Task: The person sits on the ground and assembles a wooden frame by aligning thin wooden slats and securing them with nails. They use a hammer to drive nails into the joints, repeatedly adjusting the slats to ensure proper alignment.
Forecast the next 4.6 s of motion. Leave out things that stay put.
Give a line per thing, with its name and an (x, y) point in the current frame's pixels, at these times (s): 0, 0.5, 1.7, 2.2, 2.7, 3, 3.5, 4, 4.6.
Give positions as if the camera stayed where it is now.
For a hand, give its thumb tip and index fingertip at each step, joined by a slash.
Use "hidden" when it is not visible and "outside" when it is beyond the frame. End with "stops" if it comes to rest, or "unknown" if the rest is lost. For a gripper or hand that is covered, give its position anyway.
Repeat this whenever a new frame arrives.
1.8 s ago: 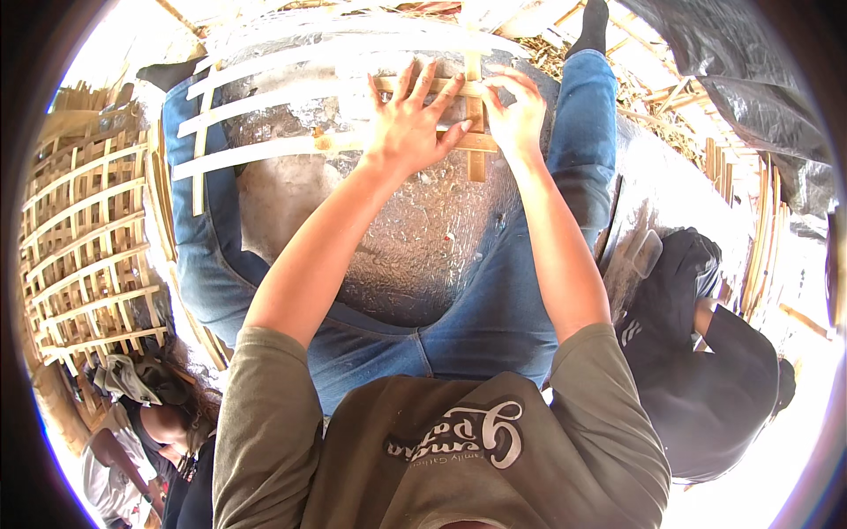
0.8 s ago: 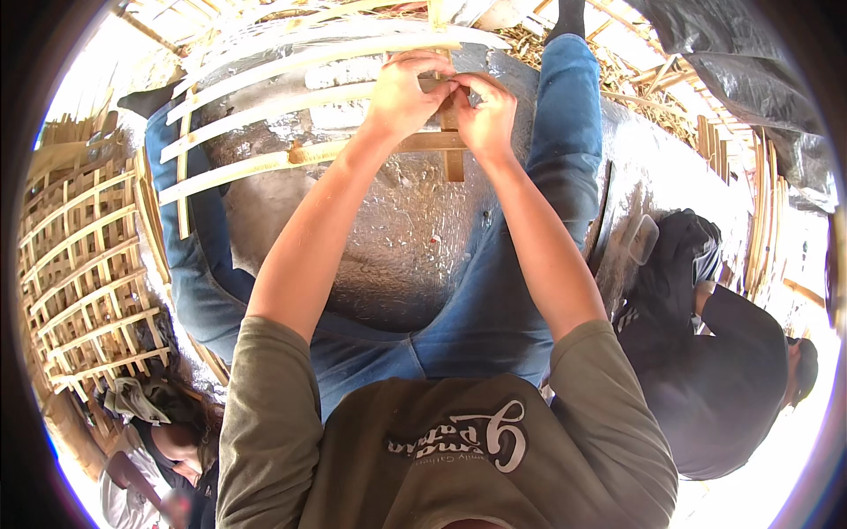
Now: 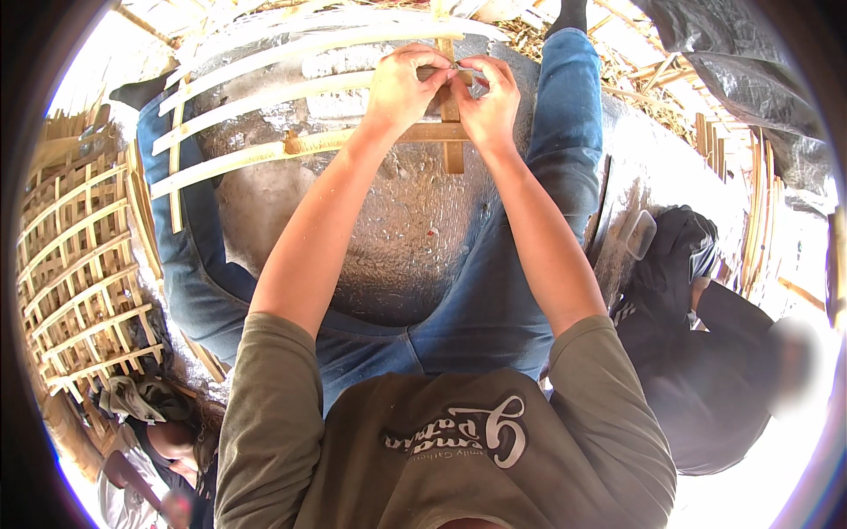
hammer with wooden handle: hidden hidden hidden hidden (615, 271) (643, 191) (514, 104) (524, 105) (525, 104)
right hand: (456, 79)/(463, 65) (451, 86)/(460, 65) (557, 294)/(565, 278) (563, 292)/(572, 278) (608, 283)/(604, 282) (631, 219)/(635, 208) (528, 134)/(531, 110) (525, 136)/(531, 110) (521, 140)/(530, 116)

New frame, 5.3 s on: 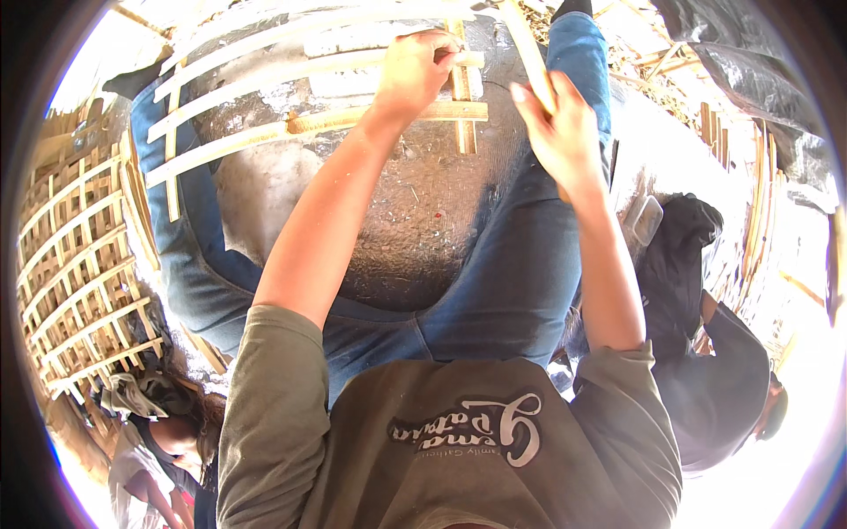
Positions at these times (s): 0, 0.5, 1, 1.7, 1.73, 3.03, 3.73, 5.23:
hammer with wooden handle: (537, 73) (512, 52) (504, 58) (505, 62) (505, 63) (589, 59) (525, 79) (524, 81)
left hand: (460, 57)/(452, 54) (462, 56)/(459, 49) (444, 61)/(438, 27) (429, 80)/(421, 40) unknown
right hand: (516, 88)/(535, 86) (466, 58)/(506, 61) (465, 57)/(499, 67) (469, 59)/(498, 72) (469, 60)/(498, 72) (588, 84)/(587, 66) (546, 100)/(547, 80) (543, 94)/(542, 73)

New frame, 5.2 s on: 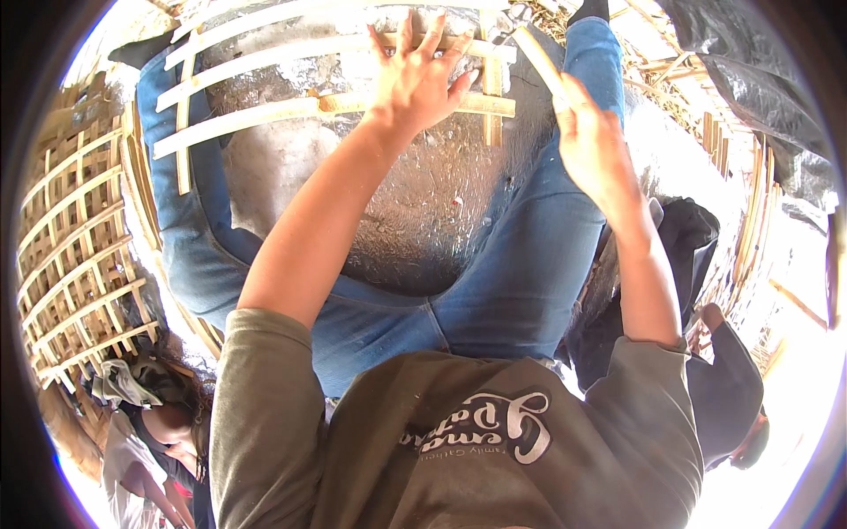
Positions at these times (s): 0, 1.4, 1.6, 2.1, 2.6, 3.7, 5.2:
hammer with wooden handle: (553, 79) (560, 86) (619, 62) (641, 54) (613, 57) (607, 64) (560, 87)
right hand: (570, 93)/(571, 74) (576, 96)/(577, 70) (595, 70)/(594, 46) (634, 47)/(628, 21) (597, 53)/(595, 30) (602, 70)/(595, 52) (573, 101)/(576, 70)

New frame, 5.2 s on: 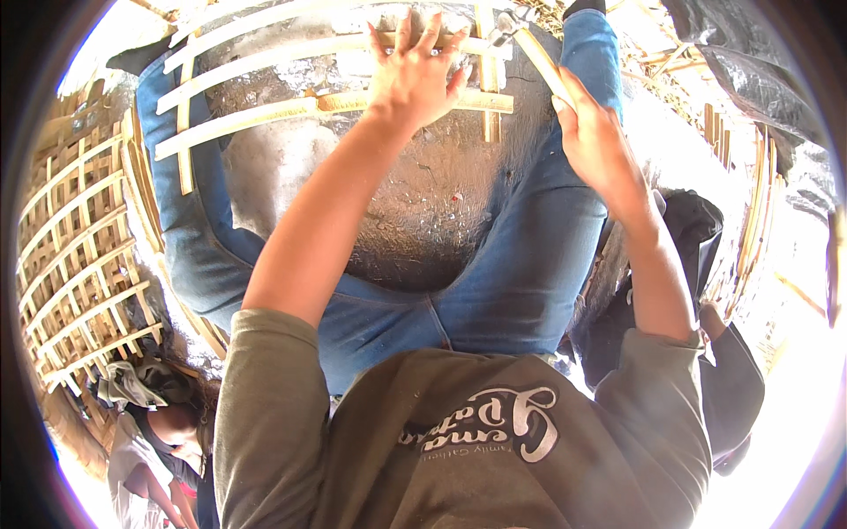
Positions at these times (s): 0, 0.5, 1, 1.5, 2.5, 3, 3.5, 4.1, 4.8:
hammer with wooden handle: (553, 79) (563, 72) (613, 60) (558, 80) (552, 80) (555, 93) (599, 58) (571, 56) (574, 54)
right hand: (567, 93)/(569, 62) (570, 75)/(571, 48) (600, 68)/(600, 41) (570, 81)/(570, 51) (569, 90)/(571, 59) (563, 101)/(568, 74) (587, 79)/(597, 51) (564, 57)/(556, 43) (579, 50)/(559, 43)

